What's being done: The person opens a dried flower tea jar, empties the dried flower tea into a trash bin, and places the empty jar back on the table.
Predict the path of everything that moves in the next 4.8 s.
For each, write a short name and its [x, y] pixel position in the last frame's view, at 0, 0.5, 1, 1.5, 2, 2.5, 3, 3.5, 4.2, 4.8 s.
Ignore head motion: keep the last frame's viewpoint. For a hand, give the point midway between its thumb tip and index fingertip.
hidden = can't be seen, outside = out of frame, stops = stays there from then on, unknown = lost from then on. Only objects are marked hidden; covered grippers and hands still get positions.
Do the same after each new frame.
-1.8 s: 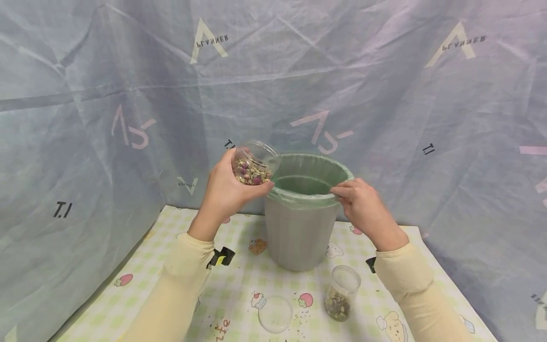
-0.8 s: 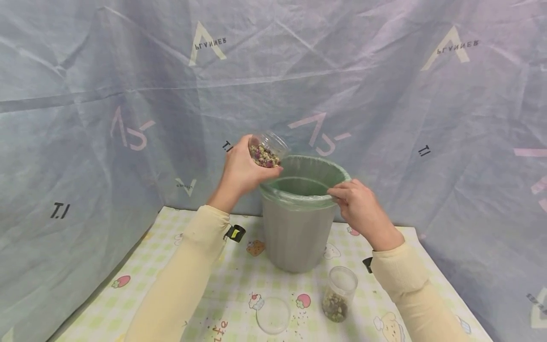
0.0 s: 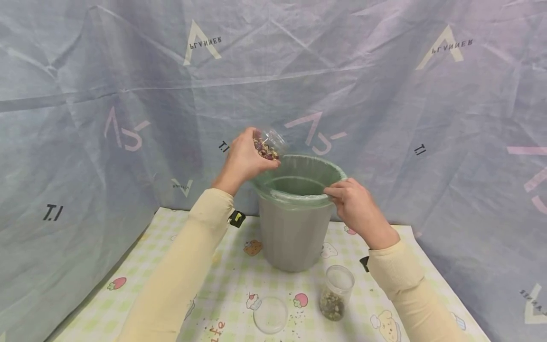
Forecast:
wide clear plastic jar: [269, 146] [274, 147] [277, 151] [279, 156] [283, 158] [286, 160] [288, 163] [291, 163] [298, 166] [300, 172]
left hand: [271, 148] [276, 150] [277, 154] [278, 157] [279, 155] [284, 155] [286, 156] [288, 159] [298, 161] [305, 167]

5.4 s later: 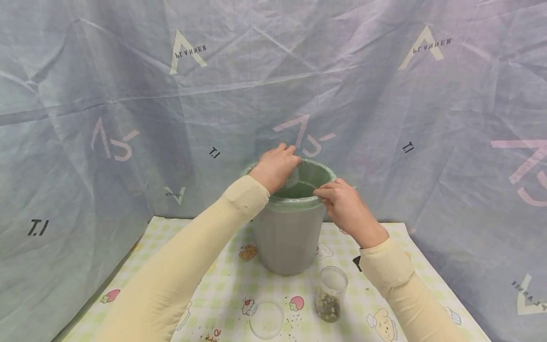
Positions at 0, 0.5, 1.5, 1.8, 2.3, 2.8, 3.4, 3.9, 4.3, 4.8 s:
wide clear plastic jar: [289, 175] [291, 170] [293, 154] [291, 147] [278, 151] [259, 158] [242, 182] [227, 208] [223, 228] [223, 247]
left hand: [293, 170] [290, 167] [288, 158] [289, 153] [280, 151] [263, 159] [247, 183] [232, 210] [226, 227] [227, 247]

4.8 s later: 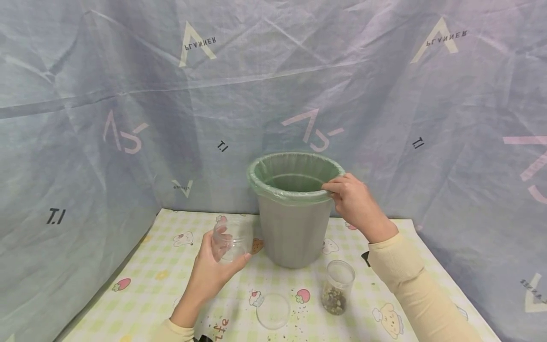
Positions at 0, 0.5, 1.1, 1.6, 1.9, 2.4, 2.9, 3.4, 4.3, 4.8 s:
wide clear plastic jar: [233, 240] [238, 264] [236, 283] [234, 296] [234, 299] stops
left hand: [237, 241] [242, 261] [239, 281] [235, 297] [235, 301] [234, 304] [234, 304] [233, 301] [281, 267] [309, 269]

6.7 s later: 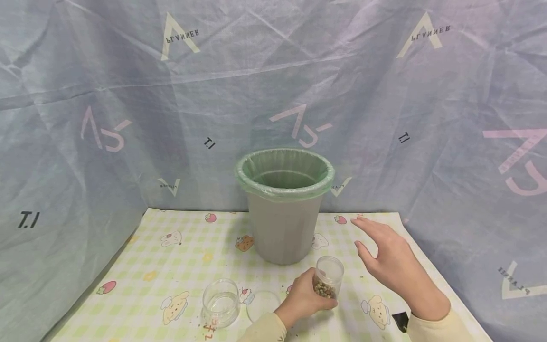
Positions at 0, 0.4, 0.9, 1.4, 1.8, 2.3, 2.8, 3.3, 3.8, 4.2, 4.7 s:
tall clear jar of dried flowers: [327, 281] [326, 280] [322, 275] [321, 271] [321, 270] [317, 269] [310, 262] [299, 250] [291, 240] [287, 233] [283, 228]
small clear screw lid: [330, 267] [329, 267] [326, 262] [329, 259] [335, 259] [333, 261] [327, 255] [318, 244] [309, 232] [305, 226] [300, 220]
left hand: [332, 292] [331, 293] [326, 289] [322, 285] [320, 284] [315, 278] [306, 268] [297, 257] [288, 246] [283, 239] [279, 234]
right hand: [356, 233] [354, 235] [350, 236] [343, 242] [336, 248] [328, 251] [323, 245] [314, 231] [302, 222] [299, 216] [295, 213]

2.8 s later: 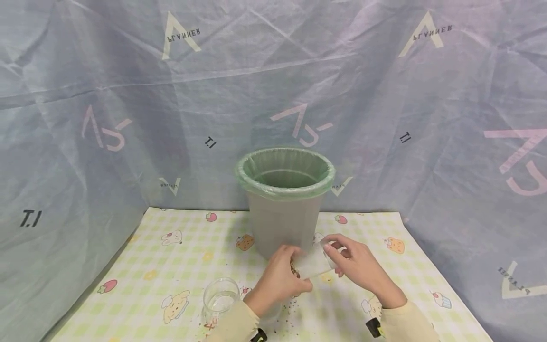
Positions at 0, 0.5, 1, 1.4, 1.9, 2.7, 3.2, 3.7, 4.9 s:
tall clear jar of dried flowers: [311, 261] [300, 249] [292, 239] [288, 233] [285, 227] [285, 232] [287, 234] stops
small clear screw lid: [328, 255] [319, 244] [310, 232] [307, 226] [303, 220] [302, 224] [305, 226] [304, 229] [309, 230]
left hand: [307, 268] [298, 257] [288, 246] [284, 239] [280, 233] [279, 238] [281, 240] [282, 245] [281, 241]
right hand: [323, 245] [315, 231] [303, 221] [300, 216] [296, 212] [298, 217] [300, 220] [297, 227] [306, 222]

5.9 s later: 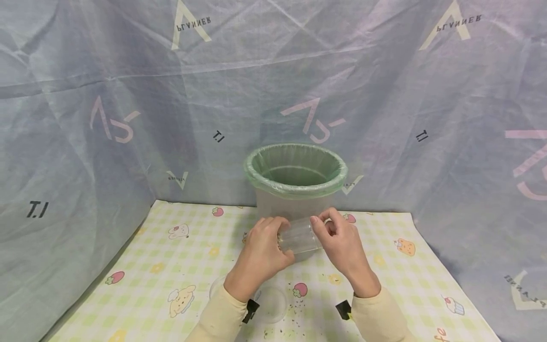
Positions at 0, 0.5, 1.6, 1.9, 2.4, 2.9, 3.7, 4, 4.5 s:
right hand: [315, 225] [313, 225] [308, 228] [308, 229] [309, 234] [312, 240] [310, 223] [313, 219] [318, 220]

